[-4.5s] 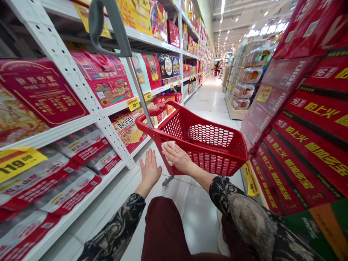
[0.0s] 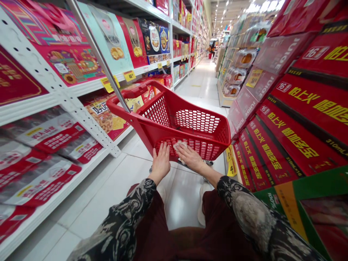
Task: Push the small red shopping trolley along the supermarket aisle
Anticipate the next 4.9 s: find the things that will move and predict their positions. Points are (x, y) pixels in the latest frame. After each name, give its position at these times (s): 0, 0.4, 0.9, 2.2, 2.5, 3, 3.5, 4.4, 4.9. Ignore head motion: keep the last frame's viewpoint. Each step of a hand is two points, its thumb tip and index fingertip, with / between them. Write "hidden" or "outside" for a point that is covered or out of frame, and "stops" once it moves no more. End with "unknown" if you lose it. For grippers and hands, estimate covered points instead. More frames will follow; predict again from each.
small red shopping trolley: (173, 127) (173, 127) (173, 127) (173, 127) (173, 127) (175, 129) (179, 131) (199, 140) (205, 145)
white cleaning cloth: (180, 147) (174, 141) (174, 148) (149, 134) (135, 127) (160, 126) (177, 125) (168, 43) (181, 137)
left hand: (166, 161)/(168, 146) (162, 157)/(163, 142) (161, 157)/(161, 142) (141, 151)/(139, 135) (136, 144)/(131, 127) (133, 112)/(126, 105) (142, 125)/(141, 113) (175, 148)/(178, 131) (163, 144)/(166, 127)
right hand: (181, 156)/(176, 152) (176, 151)/(169, 145) (175, 156)/(169, 152) (151, 142)/(143, 136) (136, 135)/(129, 128) (167, 131)/(159, 122) (185, 132)/(177, 120) (177, 40)/outside (186, 143)/(170, 132)

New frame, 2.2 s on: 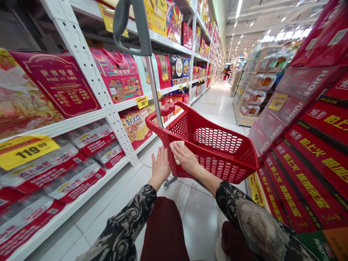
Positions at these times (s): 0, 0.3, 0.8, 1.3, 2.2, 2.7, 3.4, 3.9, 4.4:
small red shopping trolley: (198, 147) (198, 147) (202, 146) (206, 149) (230, 162) (236, 168) (235, 168) (231, 167) (238, 168)
white cleaning cloth: (176, 149) (165, 141) (187, 142) (203, 143) (228, 93) (217, 157) (216, 164) (231, 170) (247, 175)
left hand: (167, 164)/(167, 148) (163, 156)/(161, 141) (165, 128)/(160, 122) (173, 141)/(173, 130) (207, 166)/(210, 150) (195, 160)/(198, 145) (201, 162)/(203, 156) (216, 173)/(217, 159) (217, 176)/(216, 154)
right hand: (178, 157)/(171, 150) (166, 148)/(160, 142) (192, 148)/(186, 138) (210, 150)/(203, 138) (235, 91)/(220, 64) (220, 163)/(208, 151) (221, 170)/(215, 155) (233, 176)/(230, 162) (249, 187)/(248, 167)

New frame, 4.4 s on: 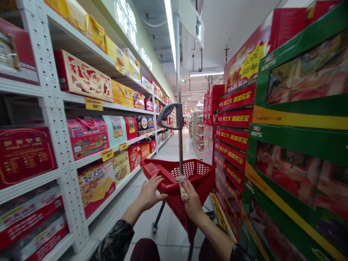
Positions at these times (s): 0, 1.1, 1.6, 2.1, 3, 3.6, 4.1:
small red shopping trolley: (181, 186) (166, 189) (164, 190) (164, 190) (170, 188) stops
white cleaning cloth: (183, 187) (180, 180) (180, 177) (184, 173) (194, 173) (180, 173) (184, 171)
left hand: (166, 193)/(166, 179) (175, 190)/(175, 175) (159, 189)/(161, 174) (163, 188)/(166, 175) (153, 191)/(154, 176) (151, 191)/(152, 178) (150, 194)/(152, 177)
right hand: (186, 195)/(181, 181) (184, 186)/(177, 178) (184, 180)/(179, 176) (186, 176)/(182, 171) (198, 174)/(192, 166) (178, 179)/(178, 171) (183, 175)/(182, 166)

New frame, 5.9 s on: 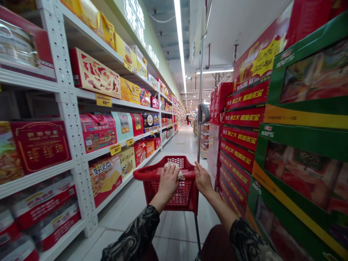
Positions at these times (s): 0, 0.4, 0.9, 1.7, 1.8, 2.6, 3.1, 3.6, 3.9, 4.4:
white cleaning cloth: (174, 170) (172, 170) (176, 173) (151, 174) (146, 174) (185, 173) (187, 173) (181, 173) (182, 172) (175, 172)
left hand: (177, 178)/(180, 168) (172, 178)/(176, 168) (176, 182)/(181, 172) (150, 180)/(154, 171) (144, 179)/(147, 170) (184, 182)/(190, 173) (189, 184)/(194, 174) (181, 183)/(186, 173) (181, 184)/(187, 174) (174, 183)/(179, 173)
right hand: (197, 168)/(194, 162) (195, 171)/(193, 163) (195, 174)/(192, 166) (194, 177)/(191, 170) (194, 178)/(191, 170) (195, 177)/(193, 168) (196, 177)/(196, 166) (195, 177)/(194, 167) stops

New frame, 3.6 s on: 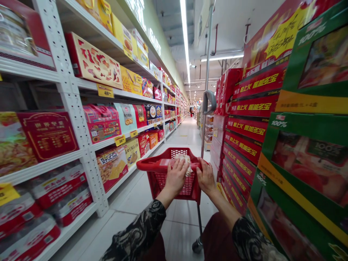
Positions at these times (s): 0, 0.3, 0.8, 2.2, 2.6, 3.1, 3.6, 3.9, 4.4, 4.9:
white cleaning cloth: (184, 163) (185, 163) (178, 162) (168, 162) (163, 161) (161, 161) (163, 161) (175, 160) (175, 160) (158, 162)
left hand: (185, 173)/(189, 163) (184, 174)/(190, 165) (178, 173)/(182, 163) (172, 171)/(172, 161) (165, 168)/(168, 159) (162, 167)/(166, 159) (161, 167)/(166, 159) (176, 170)/(181, 163) (176, 169)/(180, 161) (158, 165)/(159, 160)
right hand: (199, 168)/(198, 157) (199, 168)/(198, 157) (198, 167)/(196, 158) (182, 165)/(179, 156) (182, 165)/(180, 157) (183, 167)/(181, 158) (184, 168)/(181, 159) (182, 166)/(179, 158) (180, 169)/(178, 159) (185, 168)/(183, 158)

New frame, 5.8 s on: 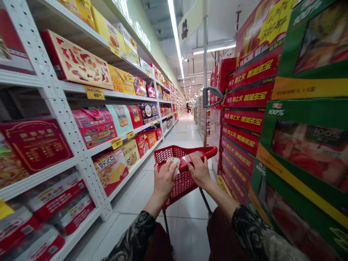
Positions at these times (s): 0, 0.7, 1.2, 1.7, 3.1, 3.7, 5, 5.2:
white cleaning cloth: (175, 165) (177, 163) (176, 160) (178, 161) (175, 164) (186, 160) (185, 164) (192, 160)
left hand: (174, 171)/(177, 164) (176, 171)/(179, 164) (177, 169)/(180, 162) (178, 169)/(181, 161) (175, 166)/(177, 161) (186, 168)/(189, 160) (186, 170)/(188, 161) (195, 167)/(196, 158)
right hand: (190, 163)/(188, 155) (186, 165)/(182, 160) (181, 162)/(179, 156) (182, 164)/(180, 158) (189, 161)/(186, 154) (195, 157)/(192, 151) (196, 161)/(194, 154) (196, 161)/(193, 154)

